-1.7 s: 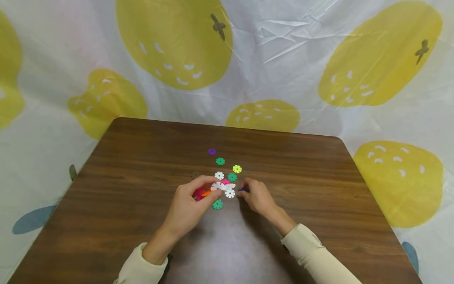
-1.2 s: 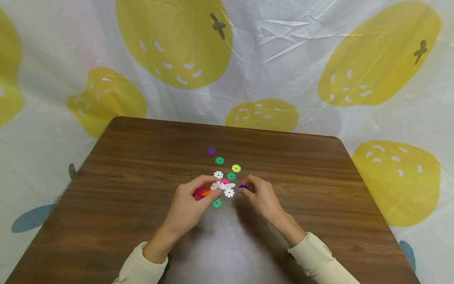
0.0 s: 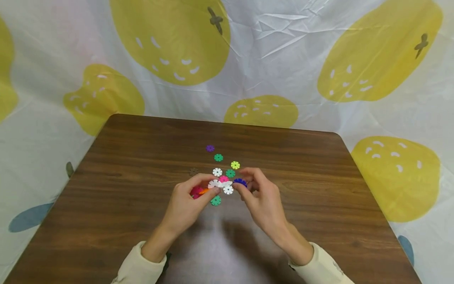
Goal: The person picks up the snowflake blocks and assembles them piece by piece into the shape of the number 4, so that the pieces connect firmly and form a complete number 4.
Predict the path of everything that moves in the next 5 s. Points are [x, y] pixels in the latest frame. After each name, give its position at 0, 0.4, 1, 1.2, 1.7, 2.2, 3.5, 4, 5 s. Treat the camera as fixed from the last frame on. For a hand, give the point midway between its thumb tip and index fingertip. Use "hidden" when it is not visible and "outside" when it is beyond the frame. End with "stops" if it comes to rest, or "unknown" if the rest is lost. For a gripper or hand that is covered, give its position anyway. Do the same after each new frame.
blue snowflake block: [240, 183] [242, 180] [242, 177] [242, 177] [238, 177] [238, 174] [228, 172] stops

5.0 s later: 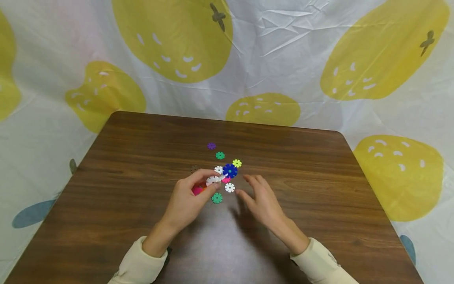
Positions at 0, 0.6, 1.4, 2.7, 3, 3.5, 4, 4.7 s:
white snowflake block: [230, 188] [230, 188] [228, 187] [232, 189] [232, 188] [236, 182] [239, 177] [239, 171]
right hand: [242, 181] [236, 184] [233, 185] [237, 185] [237, 184] [239, 179] [242, 174] [245, 169]

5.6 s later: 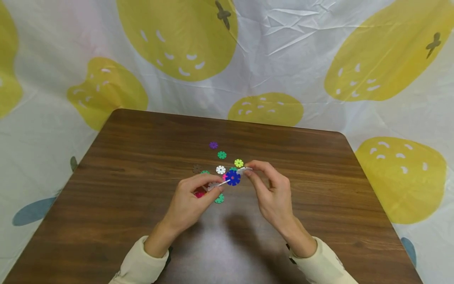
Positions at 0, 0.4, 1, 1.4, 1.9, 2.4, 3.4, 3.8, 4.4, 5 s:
multicolored snowflake block chain: [212, 186] [214, 184] [215, 186] [215, 186] [212, 184] [202, 168] [196, 163] stops
blue snowflake block: [233, 177] [234, 175] [234, 175] [234, 176] [235, 177] [222, 176] [213, 176] stops
white snowflake block: [244, 170] [244, 168] [242, 168] [242, 172] [245, 175] [231, 179] [222, 179] stops
left hand: [226, 184] [228, 181] [222, 174] [218, 171] [192, 156] [209, 175] [219, 178] stops
right hand: [247, 169] [248, 168] [247, 167] [249, 169] [251, 174] [238, 180] [232, 181] [230, 189] [227, 190] [221, 195]

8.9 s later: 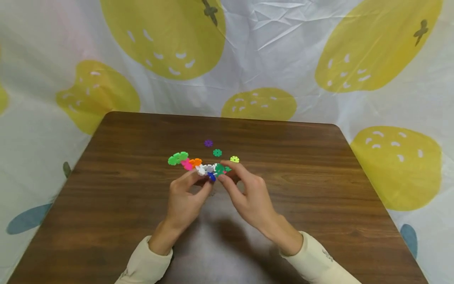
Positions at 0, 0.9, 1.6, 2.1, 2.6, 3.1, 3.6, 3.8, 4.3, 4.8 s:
right hand: [224, 169] [235, 177] [242, 161] [240, 157] [238, 158] [235, 158] [241, 160] [242, 161] [243, 162] [243, 165]

